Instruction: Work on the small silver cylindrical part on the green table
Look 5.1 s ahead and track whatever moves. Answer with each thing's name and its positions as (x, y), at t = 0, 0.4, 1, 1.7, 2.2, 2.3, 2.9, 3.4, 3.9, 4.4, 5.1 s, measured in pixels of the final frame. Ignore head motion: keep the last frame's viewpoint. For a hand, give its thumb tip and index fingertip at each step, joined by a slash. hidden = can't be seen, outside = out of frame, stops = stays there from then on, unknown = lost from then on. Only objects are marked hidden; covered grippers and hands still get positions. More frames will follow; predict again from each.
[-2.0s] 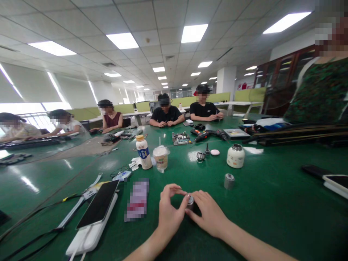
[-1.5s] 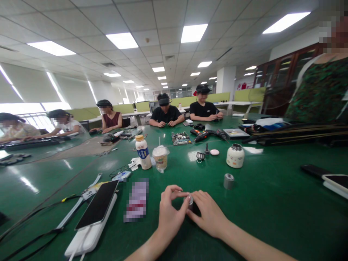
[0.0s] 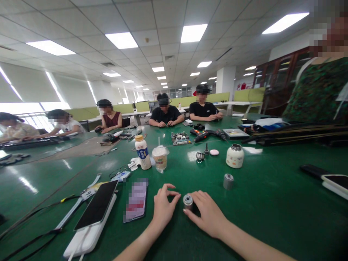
left hand: (179, 193)/(176, 188) (180, 191)/(175, 186) (186, 197)/(187, 193) (187, 198)/(182, 189) (186, 197)/(182, 188) (185, 198)/(182, 188) (188, 200)/(185, 189) (185, 199)/(184, 189) (185, 200)/(186, 190) (186, 199)/(185, 191) (178, 193)/(176, 187)

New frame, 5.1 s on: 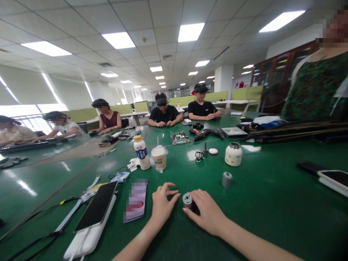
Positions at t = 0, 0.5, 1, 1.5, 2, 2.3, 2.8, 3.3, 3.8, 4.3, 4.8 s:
left hand: (178, 193)/(176, 187) (187, 196)/(182, 191) (187, 198)/(183, 188) (183, 192)/(180, 187) (180, 193)/(177, 186) (186, 195)/(180, 188) (184, 199)/(183, 185) (185, 198)/(182, 186) (183, 200)/(184, 187) (183, 192)/(181, 188) (178, 191)/(175, 184)

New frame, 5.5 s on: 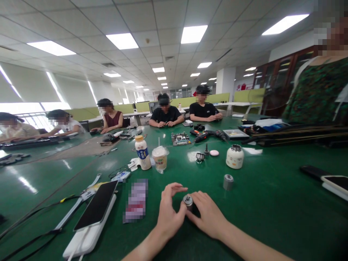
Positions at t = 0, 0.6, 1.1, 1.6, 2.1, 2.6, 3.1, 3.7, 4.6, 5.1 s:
left hand: (182, 202)/(182, 188) (186, 199)/(184, 190) (186, 199)/(183, 192) (178, 196)/(178, 190) (185, 195)/(179, 188) (191, 207)/(184, 190) (191, 208)/(192, 195) (193, 210)/(192, 194) (194, 210)/(193, 194) (192, 209)/(194, 197)
right hand: (186, 211)/(186, 203) (187, 211)/(186, 203) (187, 211)/(186, 203) (186, 211)/(186, 202) (186, 211)/(186, 203) (196, 214)/(183, 194) (190, 201)/(187, 192) (200, 190)/(203, 189) (189, 194)/(191, 191) (183, 232)/(183, 219)

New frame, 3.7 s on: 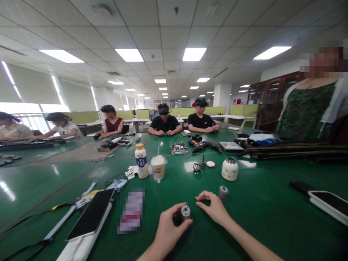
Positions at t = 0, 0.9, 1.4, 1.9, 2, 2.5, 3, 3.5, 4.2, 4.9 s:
left hand: (189, 221)/(188, 204) (190, 221)/(190, 205) (188, 220)/(190, 208) (191, 221)/(189, 207) (191, 221)/(189, 207) (191, 221)/(190, 206) (191, 221)/(191, 208) (192, 221)/(192, 208) (192, 222)/(191, 213) (194, 224)/(192, 220)
right hand: (197, 201)/(199, 200) (185, 204)/(188, 202) (179, 242)/(179, 229) outside/(172, 256) outside/(170, 260) (188, 206)/(182, 205) (186, 209)/(180, 208) (191, 211)/(181, 208) (189, 209)/(183, 204) (187, 210)/(183, 206)

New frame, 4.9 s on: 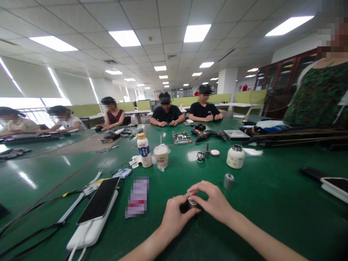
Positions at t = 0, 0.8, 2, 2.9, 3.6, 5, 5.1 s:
left hand: (199, 210)/(197, 206) (200, 210)/(198, 198) (199, 209)/(198, 199) (198, 209)/(196, 195) (198, 210)/(197, 203) (198, 209)/(196, 199) (199, 209)/(196, 203)
right hand: (192, 197)/(188, 193) (200, 185)/(200, 183) (194, 188)/(194, 182) (203, 189)/(203, 186) (192, 191)/(192, 189) (197, 187)/(197, 187) (193, 191)/(194, 190)

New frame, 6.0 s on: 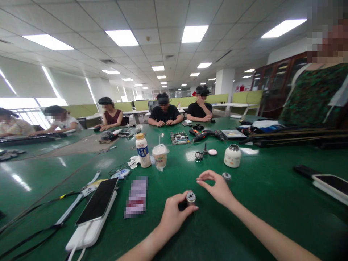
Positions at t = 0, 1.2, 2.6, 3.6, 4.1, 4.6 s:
left hand: (197, 207)/(195, 196) (197, 209)/(194, 192) (183, 189)/(185, 189) (191, 197)/(187, 182) (180, 189)/(175, 182) (185, 189)/(180, 182)
right hand: (198, 182)/(199, 180) (193, 187)/(197, 187) (187, 213)/(185, 188) (187, 210)/(184, 199) (186, 210)/(185, 201) (186, 210)/(186, 202)

